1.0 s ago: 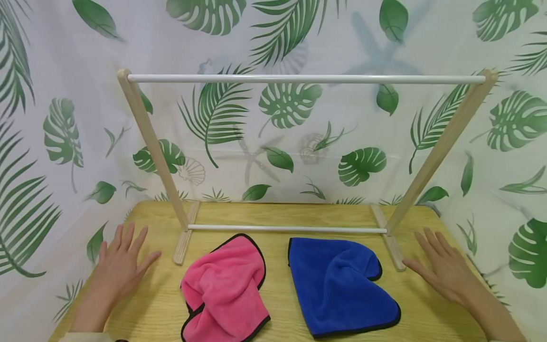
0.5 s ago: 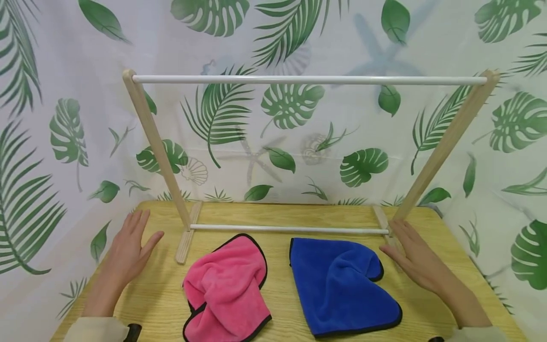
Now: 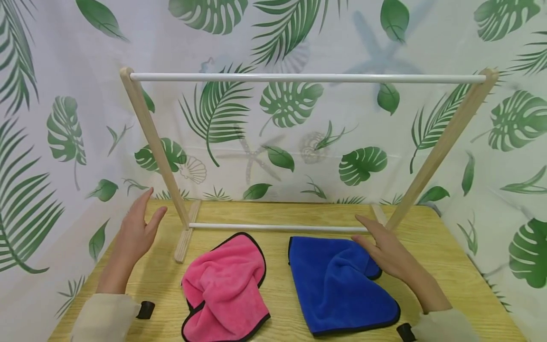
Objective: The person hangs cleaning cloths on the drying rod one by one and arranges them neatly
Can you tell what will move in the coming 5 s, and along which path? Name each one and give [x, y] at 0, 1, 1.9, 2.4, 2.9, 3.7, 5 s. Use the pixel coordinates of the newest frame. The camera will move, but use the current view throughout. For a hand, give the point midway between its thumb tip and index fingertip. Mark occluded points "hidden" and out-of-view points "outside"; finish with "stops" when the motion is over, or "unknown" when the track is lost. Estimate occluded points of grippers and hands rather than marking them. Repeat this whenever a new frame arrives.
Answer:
left hand: [177, 195] [171, 151] [182, 146] stops
right hand: [356, 221] [317, 219] [303, 229] [301, 235] [306, 236] [309, 236] [317, 220]

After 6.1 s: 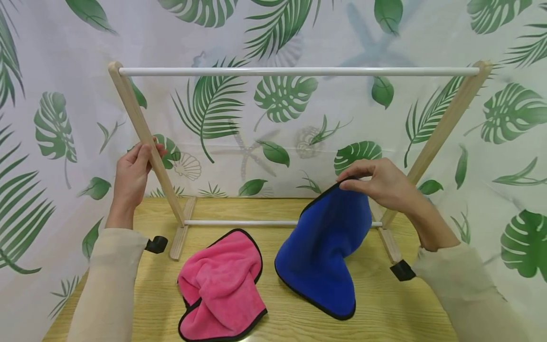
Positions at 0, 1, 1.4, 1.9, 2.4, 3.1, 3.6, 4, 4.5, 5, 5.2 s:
blue cleaning cloth with black trim: [327, 246] [367, 143] [355, 119] [351, 126] [356, 125] [357, 131] [356, 127] [356, 130] [355, 129] [354, 132] [349, 131]
left hand: [174, 144] [174, 144] [174, 144] [174, 145] [173, 144] [180, 147] [255, 149] [285, 153] [305, 159] [309, 155] [302, 143]
right hand: [342, 182] [378, 70] [370, 34] [372, 60] [386, 61] [384, 64] stops

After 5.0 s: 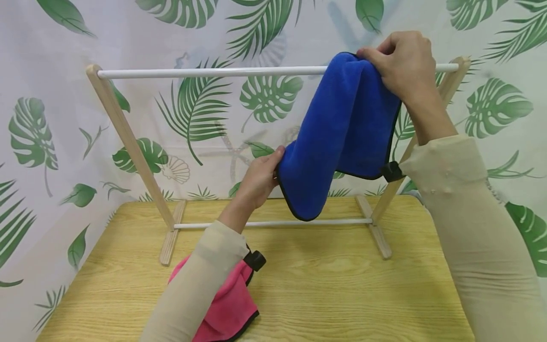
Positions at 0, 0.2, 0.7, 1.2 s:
blue cleaning cloth with black trim: [340, 130] [335, 130] [327, 134] [312, 126]
left hand: [297, 155] [289, 143] [272, 123] [258, 102]

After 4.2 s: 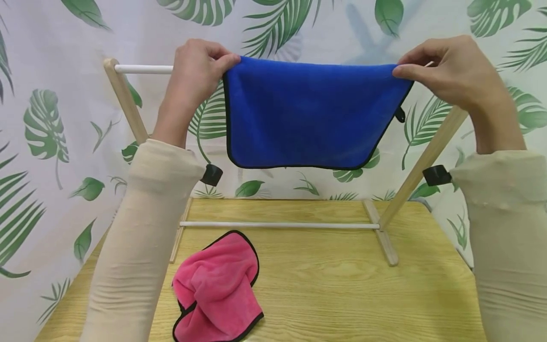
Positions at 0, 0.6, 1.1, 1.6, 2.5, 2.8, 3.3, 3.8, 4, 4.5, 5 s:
left hand: [248, 68] [243, 72] [241, 80] [241, 72] [242, 77] [244, 72] [242, 74] [242, 77] [242, 77] [240, 72] [239, 73]

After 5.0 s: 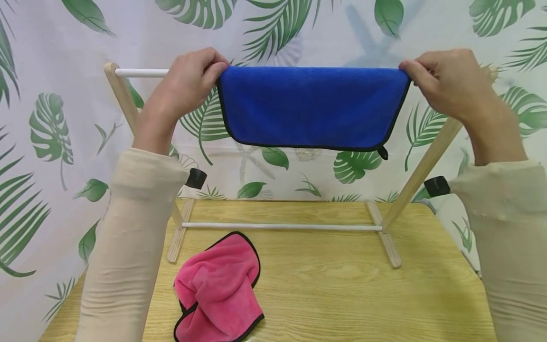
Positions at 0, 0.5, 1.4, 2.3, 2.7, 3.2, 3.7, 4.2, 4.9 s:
blue cleaning cloth with black trim: [312, 107] [310, 108] [309, 107] [308, 107] [303, 107] [287, 108] [267, 109] [248, 109] [226, 110]
left hand: [239, 75] [239, 77] [230, 95] [244, 92] [237, 91] [222, 91] [205, 92] [185, 91] [164, 91]

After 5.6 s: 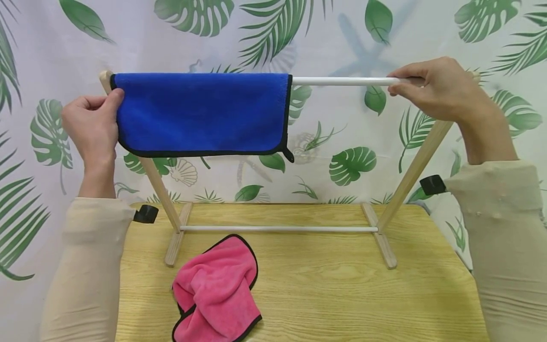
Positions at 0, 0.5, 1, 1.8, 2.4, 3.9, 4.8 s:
left hand: [142, 101] [135, 102] [128, 82] [141, 82] stops
right hand: [389, 94] [390, 95] [389, 94] [390, 94] [387, 90] [289, 194] [264, 225]

